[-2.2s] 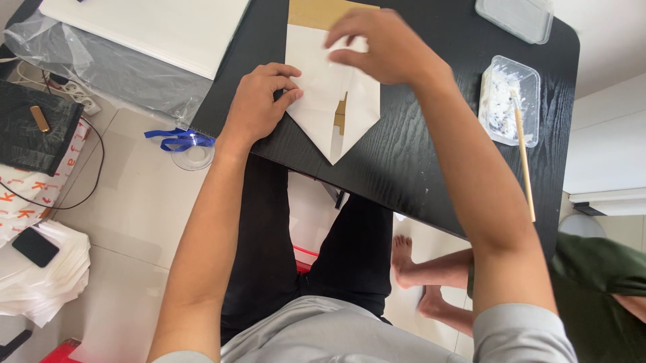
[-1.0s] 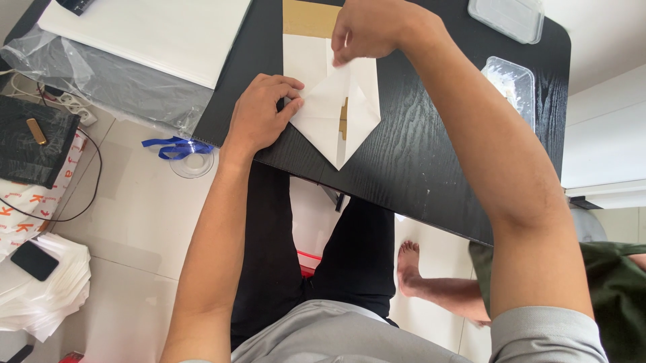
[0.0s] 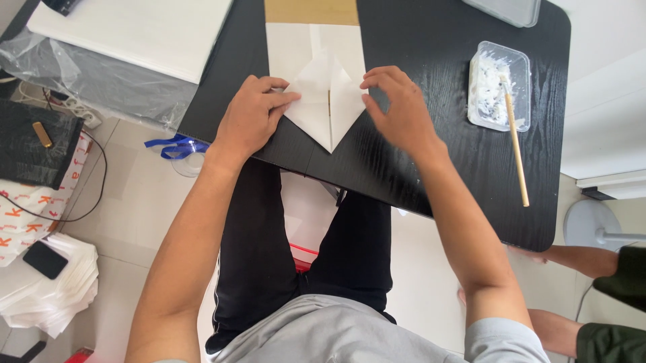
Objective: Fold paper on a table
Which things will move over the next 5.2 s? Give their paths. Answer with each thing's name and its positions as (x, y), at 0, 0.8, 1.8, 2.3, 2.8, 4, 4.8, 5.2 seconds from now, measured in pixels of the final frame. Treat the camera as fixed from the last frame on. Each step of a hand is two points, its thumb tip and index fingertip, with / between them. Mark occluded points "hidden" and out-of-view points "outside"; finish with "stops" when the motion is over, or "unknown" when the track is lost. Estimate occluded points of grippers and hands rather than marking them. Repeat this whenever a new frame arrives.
white paper bag with brown band: (319, 65) (297, 59) (297, 58) (306, 76) (308, 80) (314, 80) (309, 75) (312, 71)
left hand: (285, 101)/(294, 100) (300, 108)/(307, 99) (298, 104)/(306, 97) (279, 106)/(291, 105) (287, 106)/(296, 96) (316, 67)/(316, 79) (294, 135)/(294, 137) (297, 143)/(303, 137)
right hand: (366, 96)/(363, 89) (274, 160)/(299, 123) (330, 161)/(360, 138) (384, 129)/(383, 119) (343, 105)/(340, 93) (327, 72)/(327, 78) (332, 91)/(340, 91) (366, 131)/(360, 121)

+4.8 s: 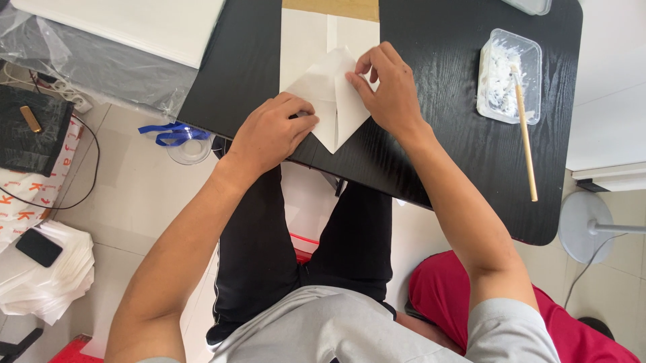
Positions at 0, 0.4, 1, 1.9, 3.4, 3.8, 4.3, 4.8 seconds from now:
left hand: (312, 121)/(312, 123) (315, 130)/(320, 123) (315, 132)/(314, 87) (305, 106)/(309, 87) (308, 106)/(311, 83) stops
right hand: (351, 75)/(361, 75) (384, 118)/(379, 107) (385, 119)/(379, 95) (381, 125)/(372, 108) (374, 137)/(350, 124) (366, 144)/(340, 133) (373, 139)/(347, 125) (361, 149)/(337, 147)

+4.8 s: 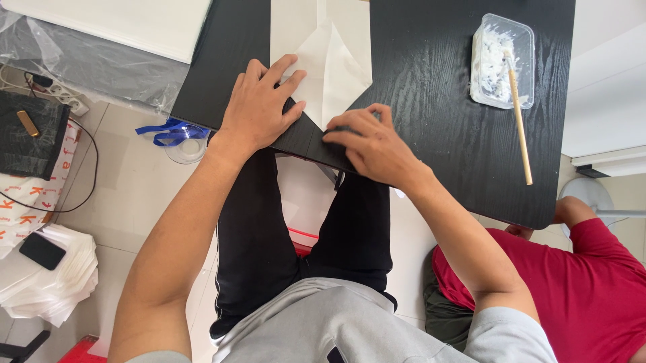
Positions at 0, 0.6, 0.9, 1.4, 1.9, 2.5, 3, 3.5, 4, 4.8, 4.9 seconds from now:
white paper bag with brown band: (322, 40) (320, 44) (321, 51) stops
left hand: (301, 102)/(300, 76) (296, 71)/(298, 63) (302, 72)/(300, 61) (303, 76)/(304, 62) (303, 62)/(305, 66) (317, 56)/(312, 63) (324, 40)/(322, 53) (327, 38)/(328, 50) (327, 35)/(327, 48) (298, 68)/(299, 57) (297, 70)/(298, 58)
right hand: (352, 139)/(327, 139) (357, 64)/(349, 53) (349, 76)/(346, 63) (333, 52)/(334, 38) (327, 34)/(326, 33) (352, 65)/(345, 50) (347, 70)/(341, 63) (347, 71)/(341, 67) (347, 72)/(342, 70) (345, 85)/(341, 65) (343, 80)/(342, 68)

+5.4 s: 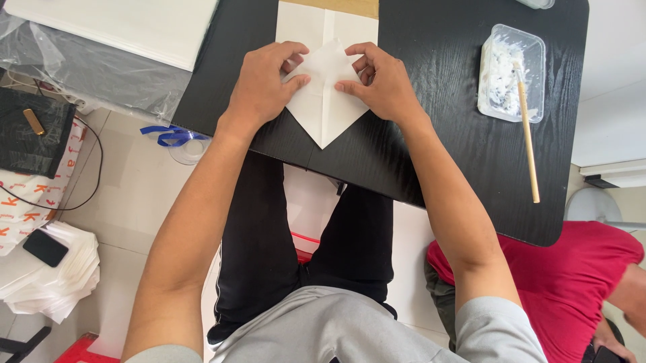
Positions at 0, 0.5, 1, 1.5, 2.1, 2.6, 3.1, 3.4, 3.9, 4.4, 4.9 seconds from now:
white paper bag with brown band: (326, 54) (329, 55) (326, 54) (329, 61) (322, 74) (321, 77) (320, 74) (320, 74) (320, 75) (316, 70) (317, 70)
left hand: (308, 79)/(307, 54) (385, 160)/(378, 114) (361, 188)/(337, 145) (308, 71)/(309, 62) (318, 84)/(312, 95) (311, 105)/(301, 120) (300, 101)/(306, 104) (298, 99)/(303, 90) (303, 88)/(301, 88) (303, 83)/(304, 84) (334, 73)/(322, 66)
right hand: (337, 86)/(345, 57) (341, 85)/(350, 56) (341, 85)/(349, 68) (351, 85)/(351, 71) (343, 98)/(345, 89) (342, 125)/(338, 105) (346, 109)/(347, 93) (347, 104)/(348, 86) (346, 93)/(350, 82) (339, 72)/(343, 63) (338, 78)/(335, 48)

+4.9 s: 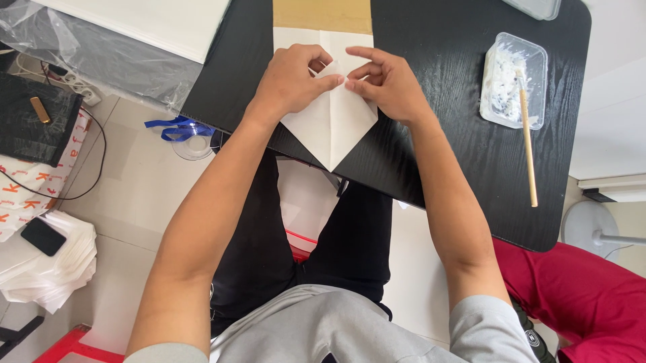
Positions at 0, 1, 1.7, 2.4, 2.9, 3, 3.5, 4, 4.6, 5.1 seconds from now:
white paper bag with brown band: (326, 75) (328, 75) (331, 70) (332, 71) (337, 67) (337, 67) (336, 66) (341, 72) (341, 69) (343, 67)
left hand: (343, 78)/(331, 70) (342, 68)/(341, 49) (345, 45)/(346, 45) (318, 87)/(316, 81) (324, 82)/(323, 78) (325, 81)/(324, 78) (322, 79)/(325, 80) (317, 88)/(319, 91) (301, 97)/(328, 106) (312, 103)/(335, 108)
right hand: (346, 83)/(345, 53) (354, 112)/(355, 46) (355, 110)/(355, 52) (353, 97)/(352, 74) (352, 81)/(356, 68) (350, 79)/(356, 68) (361, 86)/(357, 67) (365, 101)/(360, 91) (372, 115)/(347, 108) (376, 118)/(343, 110)

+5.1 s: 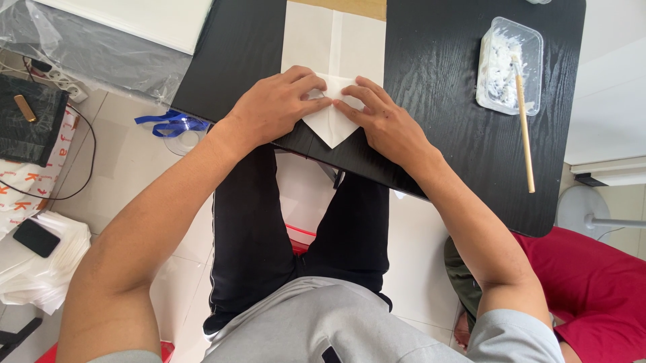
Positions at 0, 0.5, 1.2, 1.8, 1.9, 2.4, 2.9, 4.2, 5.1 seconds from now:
left hand: (304, 94)/(327, 98) (309, 96)/(323, 102) (308, 88)/(310, 84) (313, 88)/(314, 83) (314, 87)/(315, 84) (316, 87)/(317, 82) (314, 85)/(316, 80) (308, 83)/(319, 78) (307, 110)/(330, 107)
right hand: (370, 107)/(336, 100) (364, 108)/(335, 107) (366, 103)/(368, 99) (356, 153)/(338, 153) (360, 157)/(338, 159) (478, 155)/(500, 137) (504, 133)/(540, 131) (356, 81)/(349, 78) (364, 110)/(337, 107)

